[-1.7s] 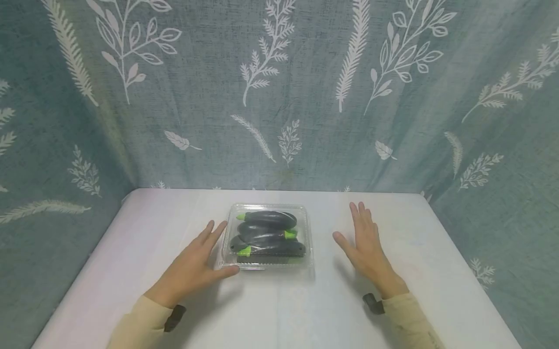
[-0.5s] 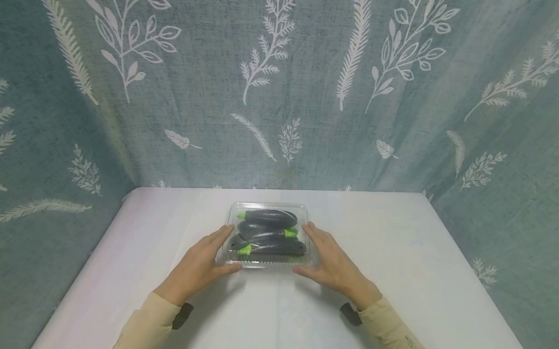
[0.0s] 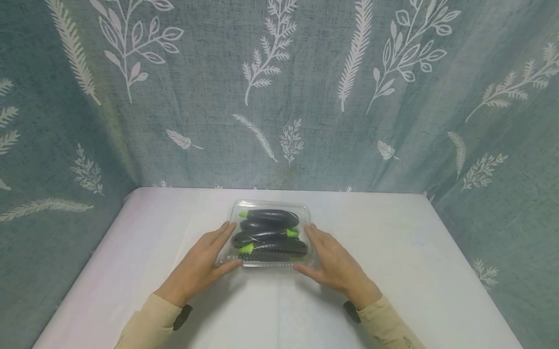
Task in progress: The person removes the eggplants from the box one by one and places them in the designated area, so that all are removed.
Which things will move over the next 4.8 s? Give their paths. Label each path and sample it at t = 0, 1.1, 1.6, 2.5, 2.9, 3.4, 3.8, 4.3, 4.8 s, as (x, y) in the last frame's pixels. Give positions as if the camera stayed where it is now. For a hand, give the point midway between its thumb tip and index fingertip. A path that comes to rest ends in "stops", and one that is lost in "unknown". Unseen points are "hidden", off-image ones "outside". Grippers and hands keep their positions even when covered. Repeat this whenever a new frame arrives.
clear plastic clamshell box: (270, 235) (269, 233) (269, 233) (269, 232) (268, 231) (270, 227) (269, 221) (270, 216) (270, 215)
left hand: (232, 243) (222, 243) (223, 243) (223, 240) (215, 212) (219, 195) (222, 188) (227, 181) (232, 178)
right hand: (293, 245) (293, 248) (296, 248) (302, 231) (304, 217) (309, 197) (306, 189) stops

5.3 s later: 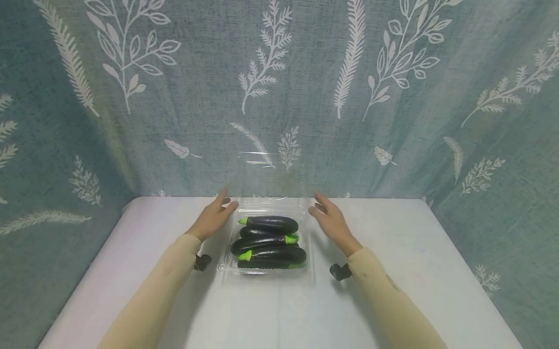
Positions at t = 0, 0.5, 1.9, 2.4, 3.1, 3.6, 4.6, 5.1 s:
dark purple eggplant: (273, 254) (273, 254) (273, 254) (273, 255) (278, 238) (313, 214) (341, 224) (340, 226)
left hand: (226, 193) (213, 220) (226, 253) stops
right hand: (305, 198) (314, 204) (272, 249) (270, 255) (281, 237) (313, 217) (339, 223) (337, 224)

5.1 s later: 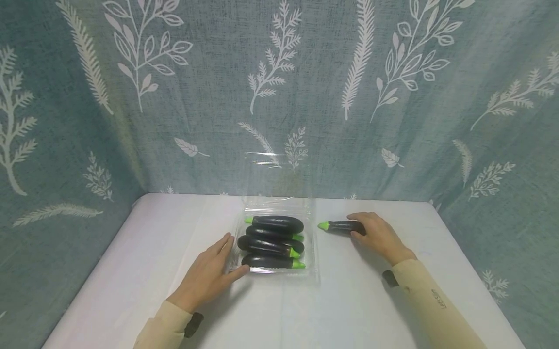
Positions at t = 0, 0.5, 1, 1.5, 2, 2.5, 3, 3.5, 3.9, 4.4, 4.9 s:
dark purple eggplant: (268, 247) (268, 247) (268, 247) (268, 247) (268, 247) (268, 247) (268, 246) (271, 241) (285, 227) (316, 220) (345, 226)
right hand: (343, 225) (340, 222) (320, 209) (281, 223) (265, 237) (264, 244) (265, 245) (270, 238) (287, 228) (317, 222) (343, 226)

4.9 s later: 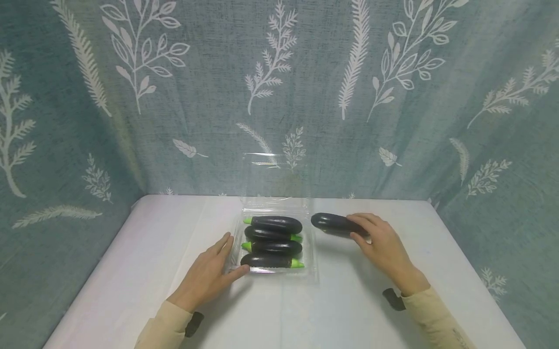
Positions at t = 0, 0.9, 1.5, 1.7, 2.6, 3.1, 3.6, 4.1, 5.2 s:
dark purple eggplant: (342, 225) (346, 238) (345, 240) stops
right hand: (341, 225) (346, 237) (348, 241) (347, 240) (346, 232) (335, 221) (309, 214) (290, 220) (273, 223)

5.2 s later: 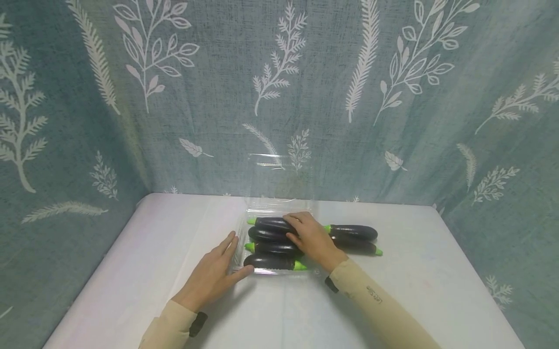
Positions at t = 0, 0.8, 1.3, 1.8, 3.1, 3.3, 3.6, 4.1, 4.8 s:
dark purple eggplant: (279, 224) (277, 219) (286, 210) (310, 208) (358, 233) (360, 239) (361, 252) (358, 259) (357, 261)
right hand: (278, 224) (280, 219) (289, 212) (314, 212) (360, 235) (362, 241) (362, 251) (359, 257) (358, 258)

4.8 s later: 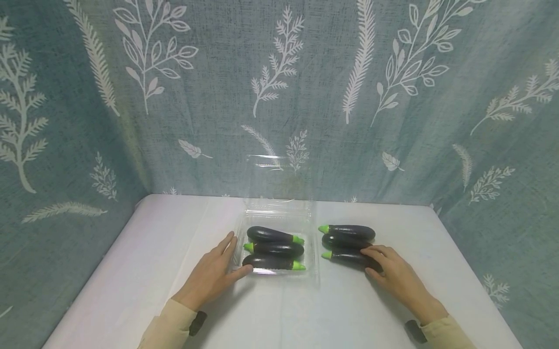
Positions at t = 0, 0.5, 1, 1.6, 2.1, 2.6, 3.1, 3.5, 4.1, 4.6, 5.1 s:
dark purple eggplant: (274, 236) (274, 236) (274, 236) (274, 236) (274, 236) (274, 236) (274, 236) (274, 235) (274, 234) (274, 232) (275, 224)
right hand: (356, 258) (357, 258) (355, 243) (324, 221) (295, 212) (278, 221) (273, 226) (270, 230) (269, 232) (269, 230) (272, 222)

